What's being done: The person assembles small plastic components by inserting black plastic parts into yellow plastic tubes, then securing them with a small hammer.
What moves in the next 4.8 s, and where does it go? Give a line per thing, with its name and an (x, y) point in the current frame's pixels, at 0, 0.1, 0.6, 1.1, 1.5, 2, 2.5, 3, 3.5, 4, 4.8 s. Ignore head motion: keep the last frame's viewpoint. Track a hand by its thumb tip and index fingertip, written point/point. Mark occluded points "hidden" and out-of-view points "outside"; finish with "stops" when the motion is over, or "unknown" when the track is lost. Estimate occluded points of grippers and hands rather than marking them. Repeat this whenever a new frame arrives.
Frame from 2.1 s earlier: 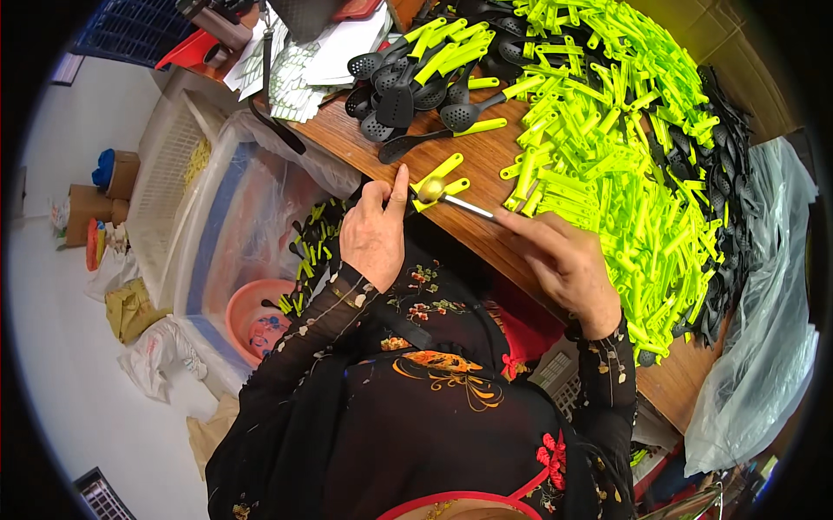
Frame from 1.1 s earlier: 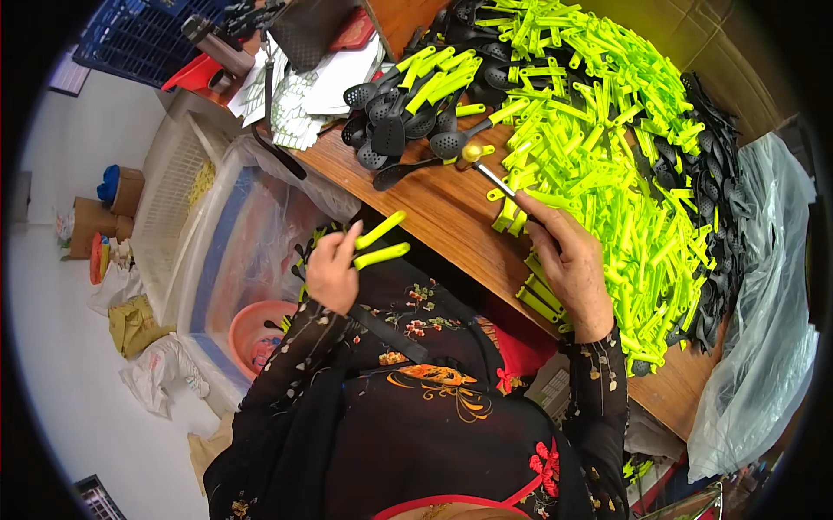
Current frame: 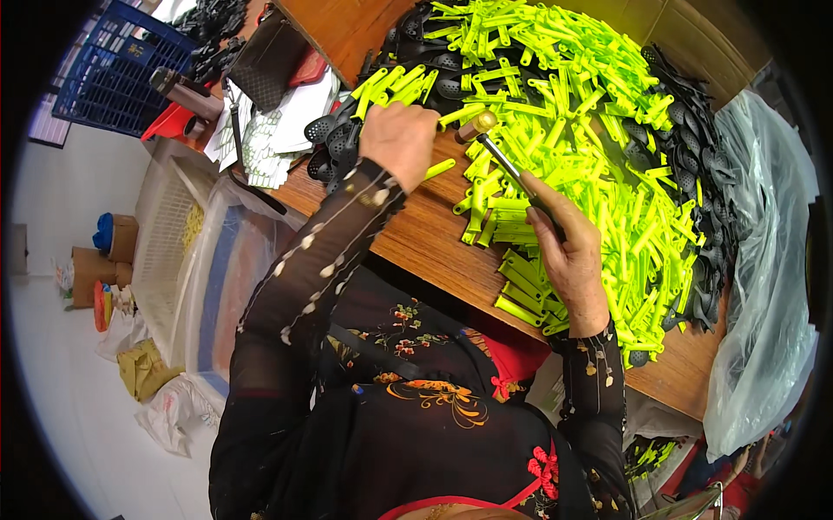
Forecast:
small hammer with yellow tip: (512, 170) (513, 171) (475, 189) (461, 198) (469, 198) (429, 240) (413, 247) (413, 243) (428, 235) (459, 198) (521, 178)
pair of yellow-handled black spoons: (423, 151) (406, 160) (400, 194) (412, 209) (404, 213) (377, 249) (393, 265) (394, 268) (395, 270) hidden hidden
yellow-handled black spatula: (364, 146) (364, 146) (364, 146) (364, 146) (364, 146) (364, 146) (364, 146) (364, 146) (364, 146) (364, 146) (404, 143)
left hand: (426, 132)/(429, 128) (394, 148)/(401, 136) (397, 214)/(397, 190) (400, 223)/(409, 199) (387, 224)/(399, 204) (381, 252)/(375, 249) (392, 265)/(401, 274) (392, 269)/(398, 280) (393, 270)/(397, 282) (293, 305)/(283, 296) (415, 150)/(419, 132)
right hand: (531, 214)/(528, 180) (533, 216)/(531, 180) (509, 230)/(494, 195) (503, 231)/(482, 204) (506, 235)/(489, 203) (486, 266)/(450, 238) (468, 270)/(435, 245) (460, 272)/(432, 242) (478, 262)/(446, 234) (497, 233)/(480, 202) (548, 226)/(540, 192)

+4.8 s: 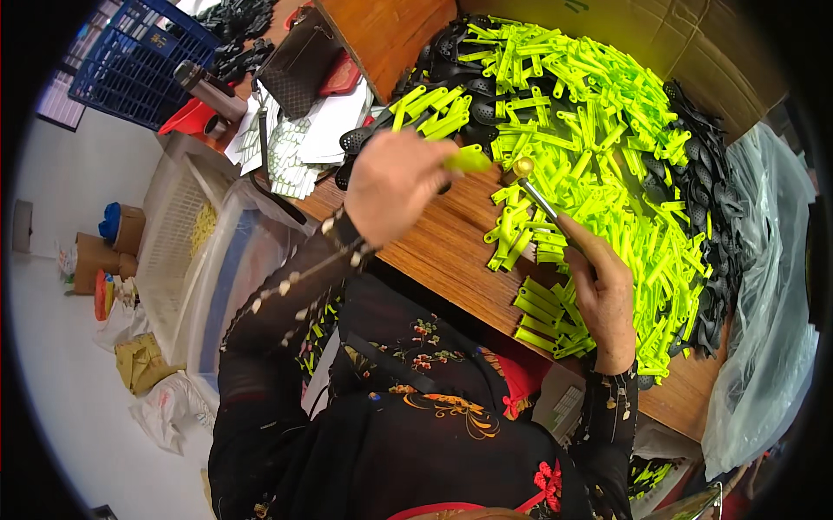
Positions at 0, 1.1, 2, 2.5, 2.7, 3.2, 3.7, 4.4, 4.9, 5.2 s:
small hammer with yellow tip: (547, 207) (445, 264) (582, 224) (539, 235) (504, 252) (474, 285) (452, 277) (572, 194) (583, 207) (585, 218)
yellow-handled black spatula: (436, 166) (403, 276) hidden hidden hidden hidden hidden hidden hidden hidden
second pair of yellow-handled black utensils: hidden (417, 143) (417, 143) (423, 139) (414, 136) (402, 286) (406, 275) (300, 299) hidden hidden
left hand: (446, 174)/(451, 157) (412, 275)/(419, 302) (329, 206)/(328, 195) (415, 142)/(416, 135) (425, 143)/(426, 124) (407, 293)/(419, 308) (412, 283)/(422, 300) (292, 301)/(285, 295) (440, 148)/(423, 126) (439, 159)/(420, 140)
right hand: (569, 255)/(564, 221) (498, 292)/(466, 263) (604, 260)/(602, 233) (566, 280)/(562, 249) (531, 294)/(527, 263) (513, 324)/(498, 295) (504, 317)/(477, 290) (595, 240)/(591, 208) (601, 258)/(599, 224) (600, 270)/(602, 237)

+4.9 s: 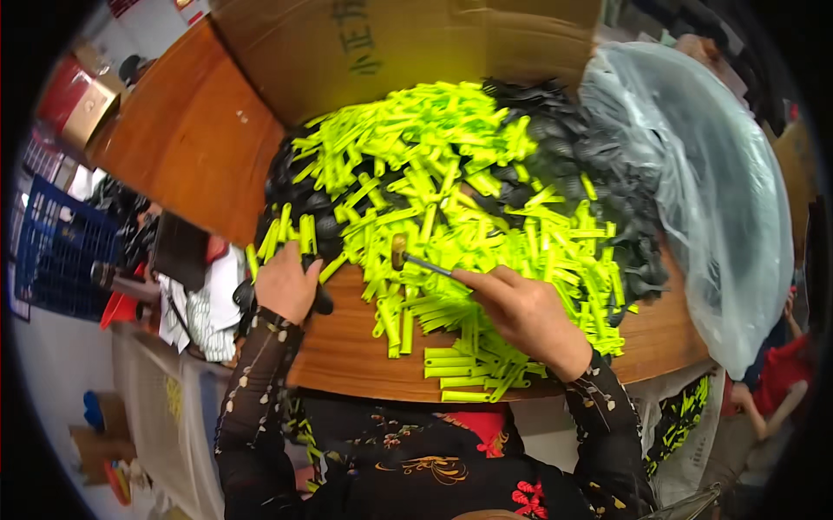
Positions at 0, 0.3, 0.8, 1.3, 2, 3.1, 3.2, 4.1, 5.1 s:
small hammer with yellow tip: (439, 269) (446, 278) (437, 297) (451, 244) (465, 272) stops
black slotted turner head: (319, 292) (319, 301) (309, 289) (352, 295) (438, 294) (438, 319) (439, 320) (418, 354) (417, 367)
yellow plastic handle sleeve: (311, 235) (318, 241) (309, 228) (378, 214) (484, 259) (419, 276) (399, 272) (409, 345) (433, 353)
left hand: (319, 265)/(298, 252) (324, 274)/(302, 263) (327, 261)/(327, 248) (387, 242)/(409, 240) (471, 283)/(468, 255) (430, 310)/(458, 301) (422, 302)/(443, 292) (422, 364)/(430, 344) (437, 367)/(450, 362)
right hand: (484, 299)/(463, 274) (489, 310)/(472, 283) (478, 328)/(461, 302) (483, 283)/(477, 250) (498, 245)/(488, 230) (501, 258)/(488, 253) (488, 260)/(475, 259) (431, 316)/(419, 313) (471, 347)/(435, 340)

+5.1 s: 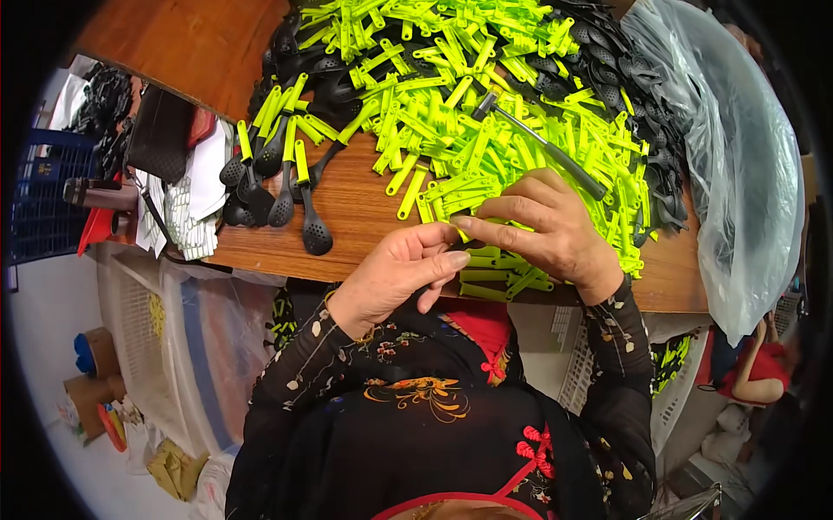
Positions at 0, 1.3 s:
black slotted turner head: (445, 250) (438, 193)
yellow plastic handle sleeve: (471, 230) (547, 195)
left hand: (463, 254)/(475, 249) (450, 142)/(496, 153)
right hand: (501, 234)/(466, 219) (530, 193)/(532, 182)

